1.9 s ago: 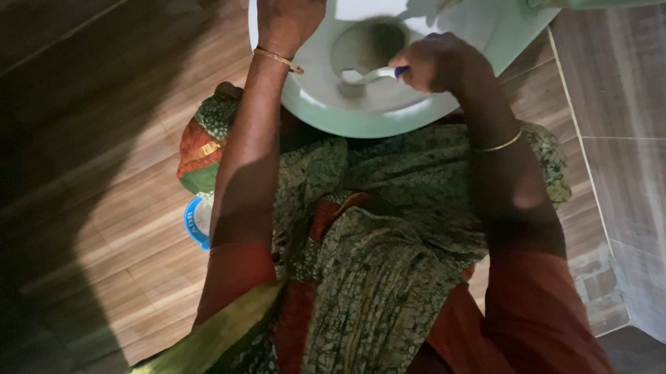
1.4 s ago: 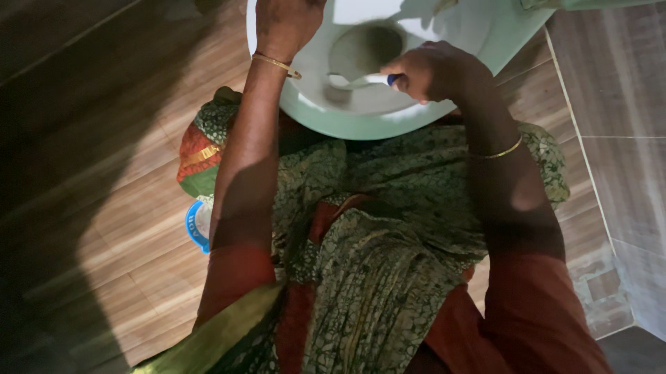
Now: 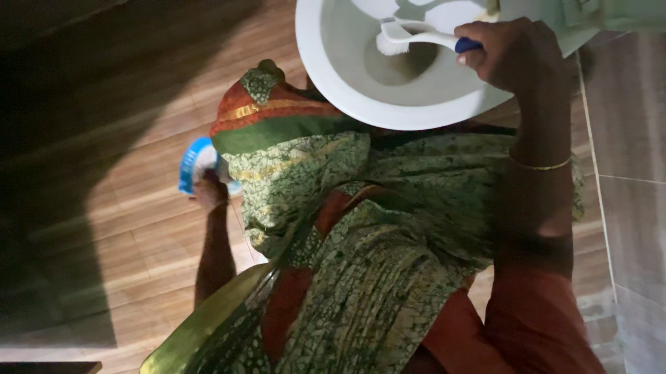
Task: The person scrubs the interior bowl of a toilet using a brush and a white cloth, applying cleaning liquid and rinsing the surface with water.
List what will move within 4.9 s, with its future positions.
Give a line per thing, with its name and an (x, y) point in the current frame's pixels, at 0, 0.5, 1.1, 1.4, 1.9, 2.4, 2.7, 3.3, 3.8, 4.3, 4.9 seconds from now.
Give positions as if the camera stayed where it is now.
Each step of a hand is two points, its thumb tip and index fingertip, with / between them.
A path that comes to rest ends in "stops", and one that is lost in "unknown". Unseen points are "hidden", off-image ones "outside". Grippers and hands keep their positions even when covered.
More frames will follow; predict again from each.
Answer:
white toilet brush with blue grip: (439, 38) outside outside outside outside (394, 49) (418, 76) (407, 69) outside hidden hidden
round blue cleaner tub: (201, 167) outside (216, 69) (208, 89) (199, 110) (228, 171) (232, 161) stops
left hand: (214, 161)/(200, 157) (191, 15)/(173, 10) (280, 32)/(280, 18) outside (182, 107)/(173, 106) (215, 146)/(211, 149) (195, 107)/(191, 111) (398, 14)/outside outside outside outside
right hand: (462, 54)/(460, 34) (456, 9)/outside outside outside (435, 21)/outside (412, 63)/(402, 53) (432, 81)/(423, 72) (427, 82)/(415, 70) (539, 1)/outside outside outside

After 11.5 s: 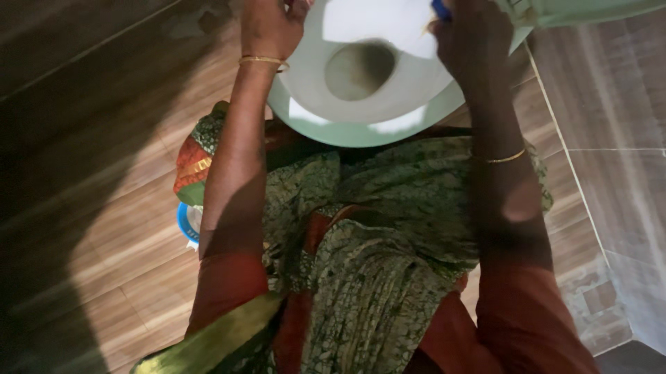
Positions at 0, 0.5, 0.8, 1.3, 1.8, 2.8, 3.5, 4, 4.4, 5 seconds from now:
white toilet brush with blue grip: (439, 8) outside outside outside outside outside outside outside hidden hidden
left hand: outside/(305, 2) (319, 8)/(310, 2) (323, 14)/(316, 9) (323, 15)/(317, 8) (326, 17)/(318, 9) (329, 21)/(321, 13) (331, 27)/(322, 16) stops
right hand: (447, 22)/(457, 6) (441, 6)/(448, 2) (433, 0)/outside (429, 0)/outside outside (430, 0)/outside outside outside (402, 4)/outside (389, 17)/outside

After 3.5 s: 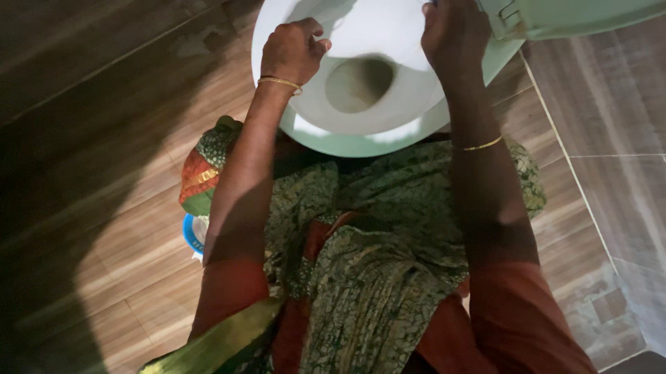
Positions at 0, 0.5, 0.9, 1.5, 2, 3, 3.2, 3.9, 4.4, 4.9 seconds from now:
white toilet brush with blue grip: (433, 3) (409, 6) hidden hidden hidden (475, 19) (460, 19) (424, 23) (405, 25) (392, 29)
left hand: (328, 44)/(319, 34) (329, 46)/(320, 36) (329, 46)/(320, 36) (330, 47)/(320, 37) (330, 48)/(320, 38) (330, 53)/(321, 40) stops
right hand: (425, 9)/(425, 3) (410, 14)/(411, 9) (394, 21)/(394, 9) (382, 33)/(380, 10) (397, 30)/(403, 8) (470, 37)/(474, 11) (457, 39)/(461, 11) (431, 38)/(435, 14) (412, 42)/(414, 15) (400, 45)/(401, 14)

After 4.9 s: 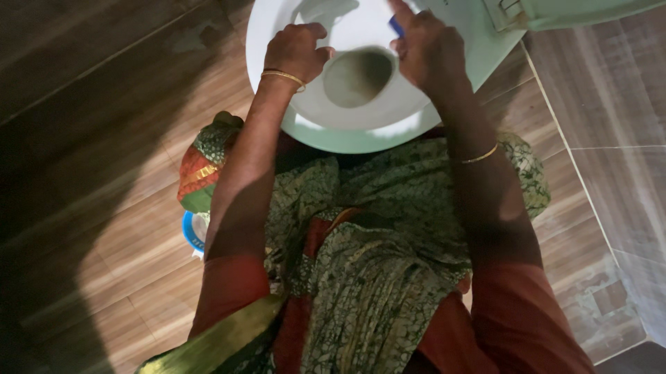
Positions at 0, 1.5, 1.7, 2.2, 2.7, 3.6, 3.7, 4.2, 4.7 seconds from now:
white toilet brush with blue grip: (393, 21) (406, 26) (367, 33) (367, 42) (413, 24) (349, 82) (353, 55) (379, 96) (434, 40)
left hand: (331, 51)/(322, 36) (332, 53)/(323, 36) (335, 62)/(327, 46) (336, 68)/(328, 47) (328, 54)/(320, 36) stops
right hand: (402, 38)/(404, 5) (406, 46)/(409, 24) (377, 54)/(377, 25) (376, 59)/(374, 30) (418, 48)/(416, 40) (366, 90)/(358, 81) (365, 70)/(358, 58) (394, 103)/(386, 91) (444, 43)/(443, 40)

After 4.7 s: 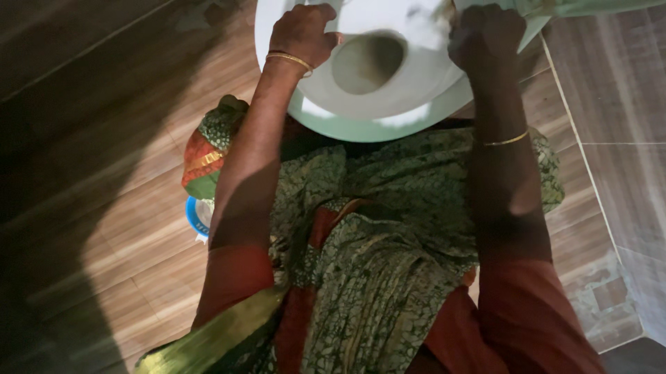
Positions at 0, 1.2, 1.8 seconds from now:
white toilet brush with blue grip: (452, 23) (406, 16) (358, 41)
right hand: (461, 26)/(461, 23) (408, 28)/(411, 14) (372, 62)/(363, 38)

